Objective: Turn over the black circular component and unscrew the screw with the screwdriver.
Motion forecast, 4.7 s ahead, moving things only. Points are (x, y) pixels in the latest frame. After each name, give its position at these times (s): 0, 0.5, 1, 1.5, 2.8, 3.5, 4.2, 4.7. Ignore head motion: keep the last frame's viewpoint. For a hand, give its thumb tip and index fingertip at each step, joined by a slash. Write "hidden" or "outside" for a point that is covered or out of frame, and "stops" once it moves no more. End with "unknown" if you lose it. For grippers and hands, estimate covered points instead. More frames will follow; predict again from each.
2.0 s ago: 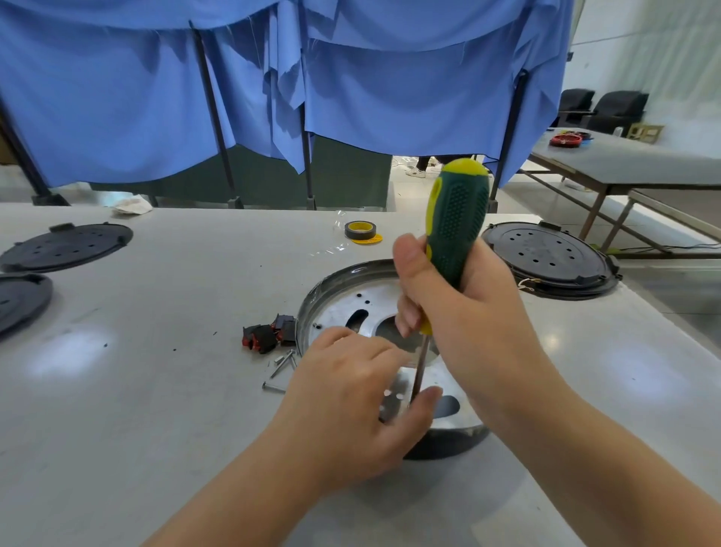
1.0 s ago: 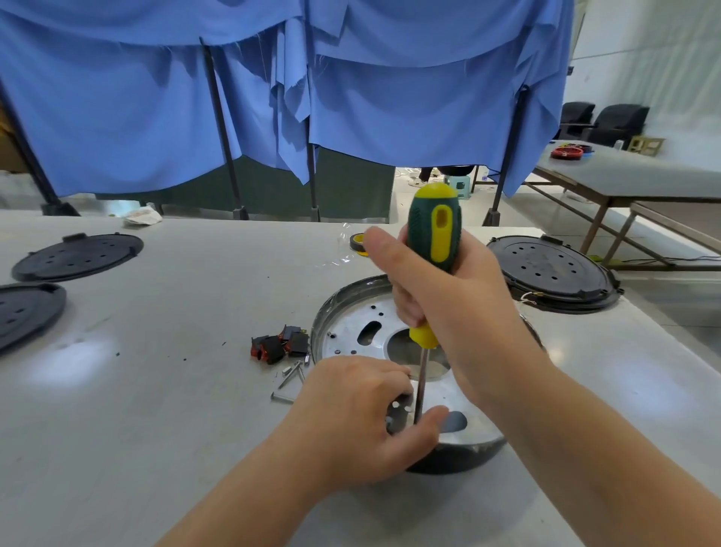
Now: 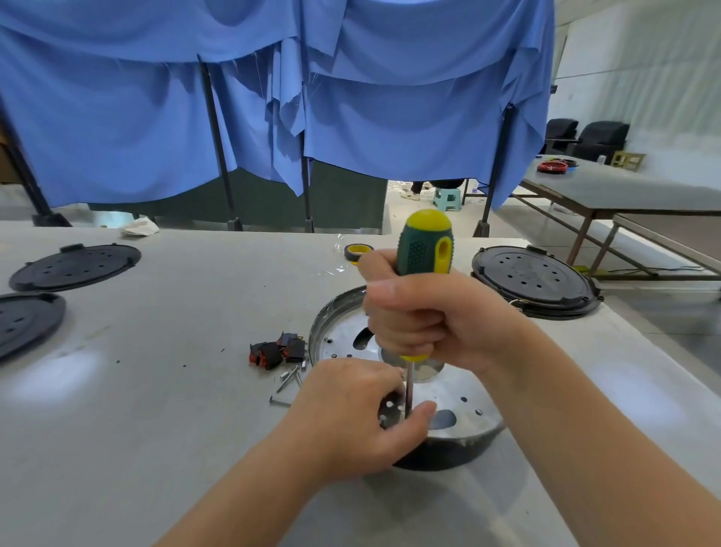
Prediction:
green and yellow screwdriver: (417, 321) (425, 314) (432, 314) (420, 310) (434, 311) (410, 308) (436, 309) (417, 307)
left hand: (438, 404)/(392, 410) (422, 379)/(443, 370) (429, 391)/(436, 382) (431, 380)/(444, 367) (436, 399)/(431, 387) (437, 387)/(432, 375) (424, 386)/(436, 382) (425, 386)/(438, 373)
right hand: (361, 289)/(415, 289) (368, 296)/(391, 293) (420, 334)/(410, 276) (423, 311)/(392, 264) (409, 333)/(382, 284) (415, 315)/(386, 275) (418, 326)/(389, 258) (406, 318)/(383, 283)

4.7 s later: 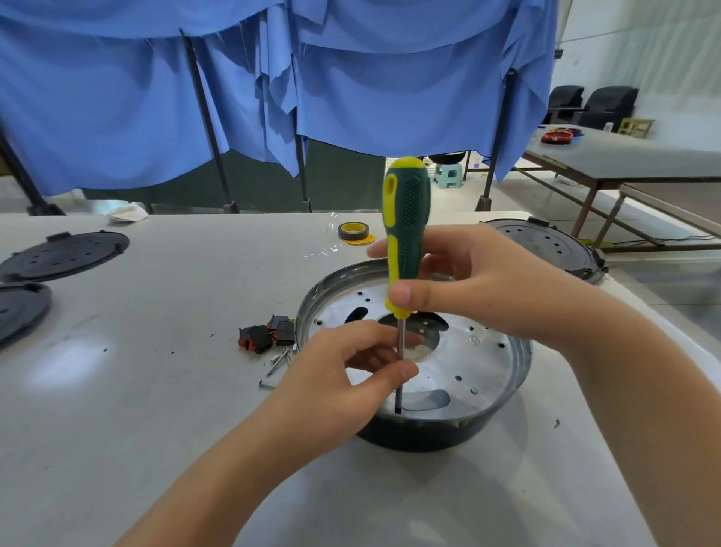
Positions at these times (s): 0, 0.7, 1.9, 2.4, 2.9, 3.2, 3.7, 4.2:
green and yellow screwdriver: (402, 282) (400, 280) (417, 281) (408, 279) (411, 280) (407, 280) (440, 246) (438, 260)
left hand: (415, 365)/(428, 352) (403, 365)/(429, 344) (418, 374)/(424, 368) (420, 376)/(424, 367) (418, 375)/(420, 363) (425, 365)/(413, 354) (389, 346)/(416, 338) (416, 412)/(417, 409)
right hand: (388, 293)/(367, 257) (405, 281)/(374, 240) (390, 311)/(365, 230) (394, 306)/(365, 241) (392, 307)/(363, 247) (402, 299)/(372, 252) (433, 265)/(411, 218) (422, 279)/(413, 240)

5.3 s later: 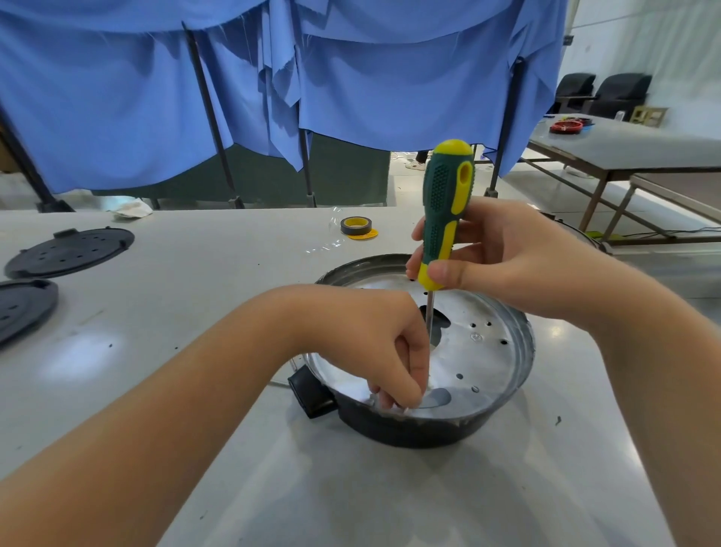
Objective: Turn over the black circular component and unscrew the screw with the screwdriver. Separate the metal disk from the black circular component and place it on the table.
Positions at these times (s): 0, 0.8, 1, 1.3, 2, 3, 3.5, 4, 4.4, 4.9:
green and yellow screwdriver: (436, 257) (450, 231) (441, 260) (428, 329) (431, 352) (426, 301) (440, 313) (442, 318) (442, 333) (466, 408)
perforated metal disk: (426, 334) (426, 334) (426, 334) (426, 334) (403, 322) (339, 248) (304, 256) (310, 261) (306, 266) (306, 266)
left hand: (417, 392)/(419, 394) (258, 340)/(271, 341) (260, 344)/(266, 351) (280, 347)/(278, 355) (301, 351)/(295, 369) (276, 283)/(280, 294) (271, 275)/(271, 282) (271, 275)/(250, 284) (305, 306)/(306, 299) (309, 342)/(320, 337)
right hand: (421, 274)/(410, 233) (431, 249)/(416, 216) (413, 278)/(406, 265) (400, 341)/(394, 340) (395, 397)/(416, 379) (375, 318)/(369, 291) (390, 330)/(403, 326) (390, 336)/(408, 335) (379, 357)/(408, 353) (409, 442)/(437, 425)

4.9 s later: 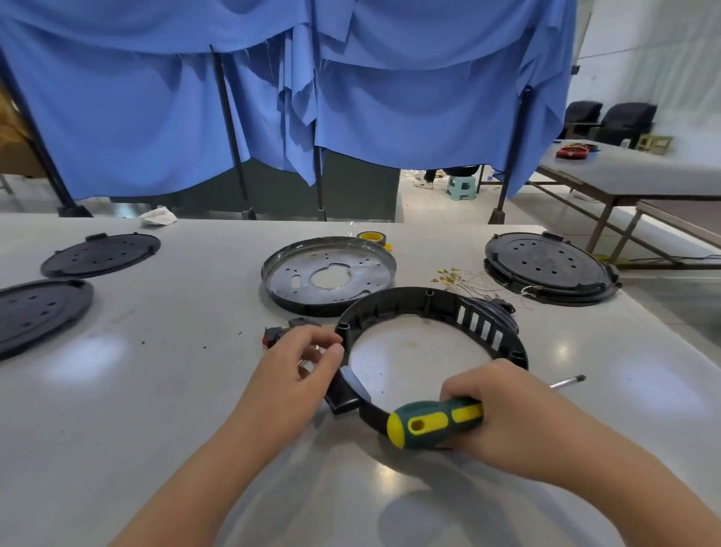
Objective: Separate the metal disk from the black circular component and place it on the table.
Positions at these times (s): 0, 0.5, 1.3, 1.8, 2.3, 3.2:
green and yellow screwdriver: (482, 411) (491, 386) (502, 382) (488, 401) (486, 401) (545, 370)
left hand: (335, 345)/(345, 341) (352, 398)/(369, 396) (389, 433)/(390, 430) (293, 353)/(294, 357) (298, 342)/(297, 330) (363, 367)/(353, 322)
right hand: (429, 441)/(454, 427) (444, 401)/(456, 404) (461, 395)/(467, 401) (462, 422)/(457, 421) (428, 434)/(440, 408) (519, 332)/(547, 346)

